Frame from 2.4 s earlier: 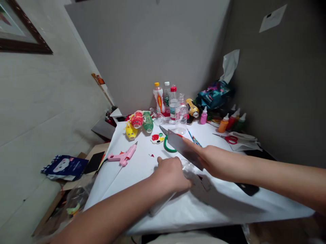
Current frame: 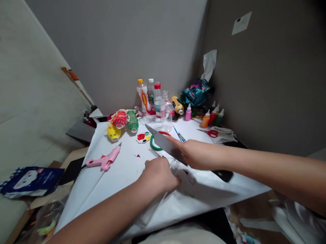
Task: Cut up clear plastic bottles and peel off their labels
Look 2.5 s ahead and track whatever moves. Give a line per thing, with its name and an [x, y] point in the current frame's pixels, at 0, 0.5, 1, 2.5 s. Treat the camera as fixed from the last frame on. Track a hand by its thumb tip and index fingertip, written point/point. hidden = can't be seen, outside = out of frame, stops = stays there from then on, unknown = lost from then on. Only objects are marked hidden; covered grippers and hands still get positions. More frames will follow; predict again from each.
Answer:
steel cleaver with black handle: [173, 150] [189, 158] [183, 156] [206, 143]
right hand: [189, 159]/[168, 137] [200, 162]/[179, 140] [198, 164]/[178, 141] [219, 151]/[209, 132]

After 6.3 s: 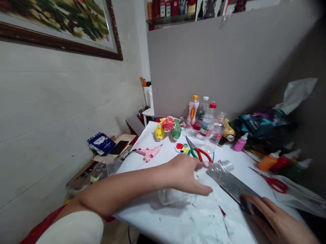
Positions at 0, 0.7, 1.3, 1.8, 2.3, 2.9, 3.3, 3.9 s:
steel cleaver with black handle: hidden [245, 189] [230, 187] [226, 181] [223, 181] [209, 161] [229, 181] [233, 189]
clear plastic bottle without label: [190, 184] [186, 191] [186, 200] [187, 194] [186, 195] [184, 193] [182, 190] [182, 190]
left hand: [212, 194]/[201, 173] [211, 191]/[199, 181] [217, 201]/[197, 190] [212, 191]/[198, 181] [216, 195]/[201, 183] [207, 190]/[196, 180] stops

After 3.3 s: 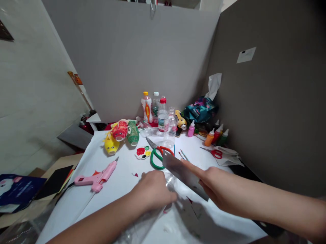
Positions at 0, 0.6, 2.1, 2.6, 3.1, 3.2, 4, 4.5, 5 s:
steel cleaver with black handle: [190, 178] [195, 184] [168, 168] [186, 180] [197, 187] [191, 182] [172, 167] [190, 179] [181, 174]
clear plastic bottle without label: [151, 212] [150, 213] [165, 193] [170, 189] [170, 191] [169, 191] [163, 204] [165, 207] [162, 205]
left hand: [174, 195]/[163, 189] [175, 195]/[164, 189] [173, 202]/[165, 193] [173, 205]/[164, 192] [173, 203]/[164, 190] [173, 203]/[164, 191] [175, 198]/[165, 189] stops
right hand: [212, 190]/[184, 162] [211, 193]/[188, 164] [189, 183]/[167, 156] [196, 188]/[176, 163] [210, 197]/[184, 170] [205, 191]/[180, 165] [185, 174]/[169, 152] [201, 184]/[181, 164] unknown

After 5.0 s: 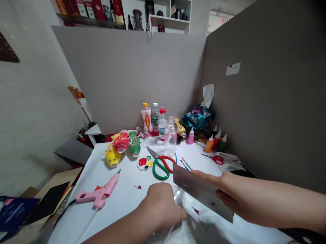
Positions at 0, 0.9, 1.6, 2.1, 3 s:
steel cleaver with black handle: [186, 182] [172, 175] [177, 176] [173, 173] [203, 192]
clear plastic bottle without label: [169, 217] [164, 221] [165, 221] [165, 223] [168, 217]
left hand: [183, 210]/[170, 200] [182, 209]/[171, 202] [181, 209]/[170, 201] [183, 209]/[170, 200] [181, 203]/[170, 200]

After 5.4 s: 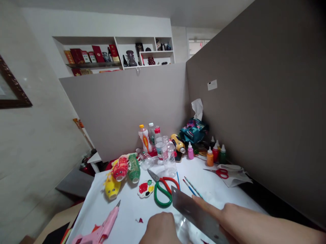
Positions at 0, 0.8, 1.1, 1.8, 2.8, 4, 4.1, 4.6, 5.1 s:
steel cleaver with black handle: hidden [178, 204] [197, 219] [207, 221] [181, 202] [178, 200] [189, 209] [178, 202] [181, 202]
clear plastic bottle without label: [181, 229] [180, 231] [180, 232] [183, 236] outside outside outside outside outside
left hand: outside/[175, 234] outside/[175, 239] outside/[174, 238] outside/[176, 236] [187, 241]/[175, 235] outside/[177, 237] [188, 243]/[177, 237] outside/[178, 237] outside/[179, 236]

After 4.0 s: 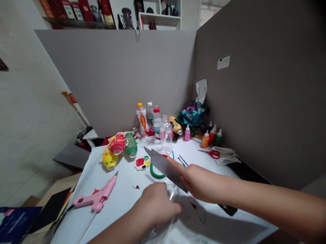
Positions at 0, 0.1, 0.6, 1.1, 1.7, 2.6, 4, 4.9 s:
steel cleaver with black handle: [172, 173] [182, 180] [173, 174] [176, 174] [178, 178] [184, 183] [191, 187] [166, 171]
clear plastic bottle without label: [161, 217] [163, 217] [162, 219] [165, 220] [164, 222] [163, 220] [163, 221] [160, 221]
right hand: [188, 184]/[170, 159] [200, 191]/[178, 164] [188, 183]/[170, 159] [189, 185]/[170, 162] [197, 191]/[173, 165] [206, 197]/[180, 168] [211, 199]/[183, 169] [187, 185]/[164, 161]

